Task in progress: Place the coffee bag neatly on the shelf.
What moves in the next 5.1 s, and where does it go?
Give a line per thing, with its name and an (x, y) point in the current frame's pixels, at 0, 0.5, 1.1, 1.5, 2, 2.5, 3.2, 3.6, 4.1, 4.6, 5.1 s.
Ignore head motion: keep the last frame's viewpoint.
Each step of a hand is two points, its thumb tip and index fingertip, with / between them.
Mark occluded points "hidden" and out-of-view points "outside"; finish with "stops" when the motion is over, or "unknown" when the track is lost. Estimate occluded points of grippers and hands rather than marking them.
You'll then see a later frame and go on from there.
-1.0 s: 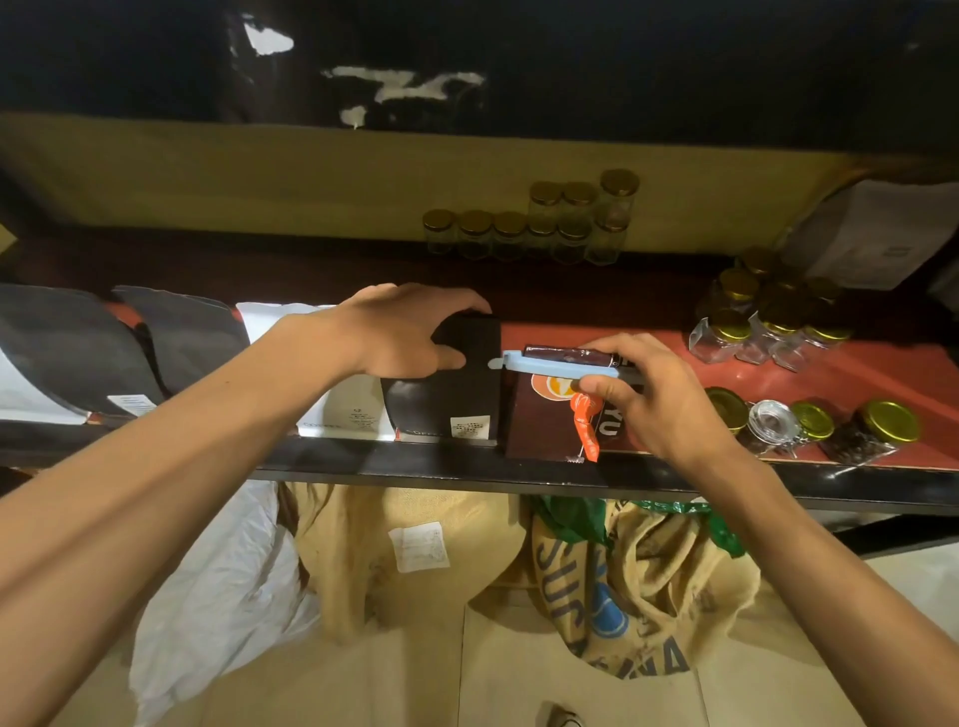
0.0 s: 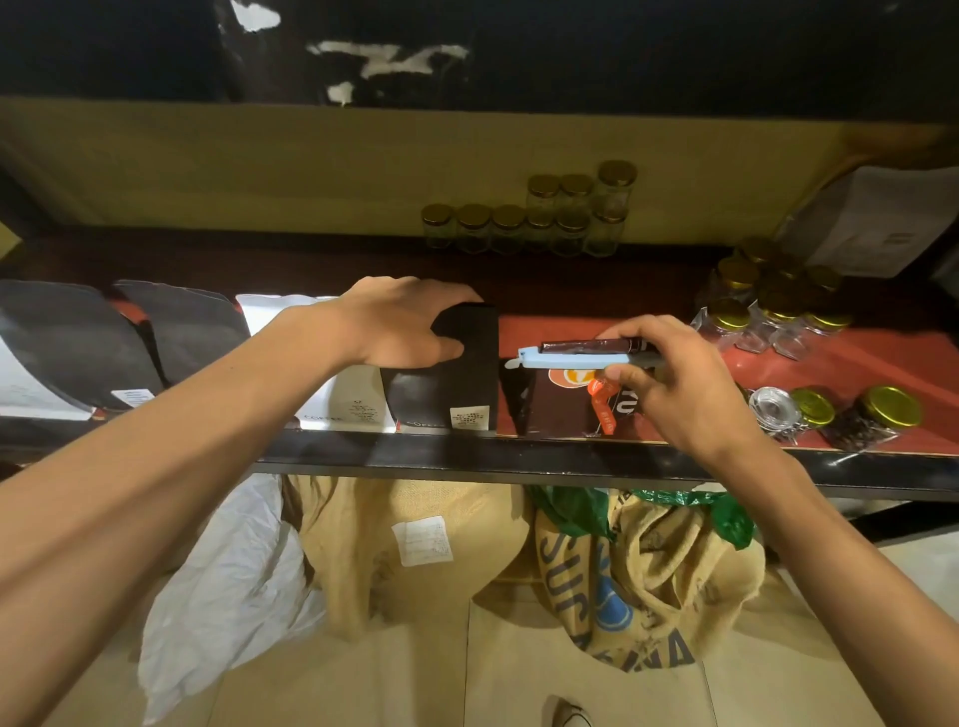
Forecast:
maroon coffee bag with blue clip: (577, 390) (567, 378) (561, 389) (582, 372) (594, 351) (594, 359) (597, 356) (597, 343) (579, 371) (554, 367) (553, 373)
left hand: (467, 338)/(491, 291) (466, 337)/(494, 293) (457, 336)/(495, 291) (473, 317)/(528, 264) (558, 381)/(559, 376) (582, 415)/(553, 398) (620, 431)/(552, 373) (627, 430)/(576, 357) (564, 348)/(561, 319) (475, 327)/(477, 324) (472, 335)/(472, 337)
right hand: (608, 369)/(600, 335) (588, 359)/(585, 324) (584, 373)/(576, 338) (614, 347)/(612, 314) (646, 301)/(636, 290) (630, 314)/(621, 299) (603, 320)/(606, 303) (588, 334)/(598, 268) (610, 340)/(605, 312) (570, 336)/(579, 306) (573, 360)/(569, 305)

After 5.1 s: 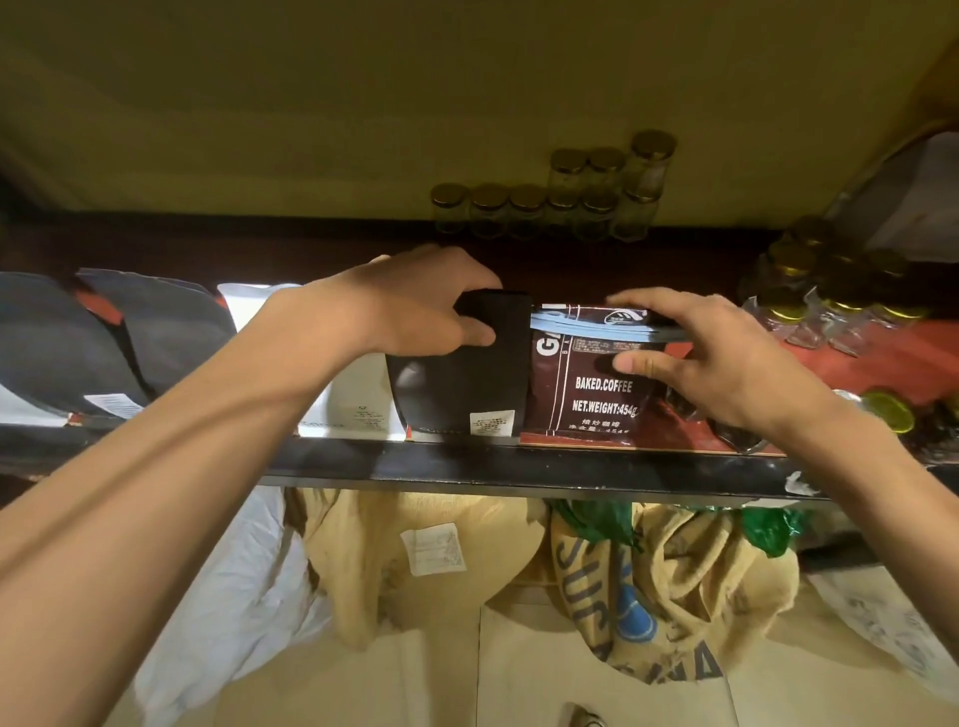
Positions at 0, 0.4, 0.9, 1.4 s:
left hand: (497, 332)/(498, 334) (493, 329)/(492, 331) (512, 332)/(529, 315) (518, 333)/(528, 278)
right hand: (614, 360)/(608, 296) (651, 344)/(635, 315) (627, 354)/(623, 283) (630, 329)/(631, 265)

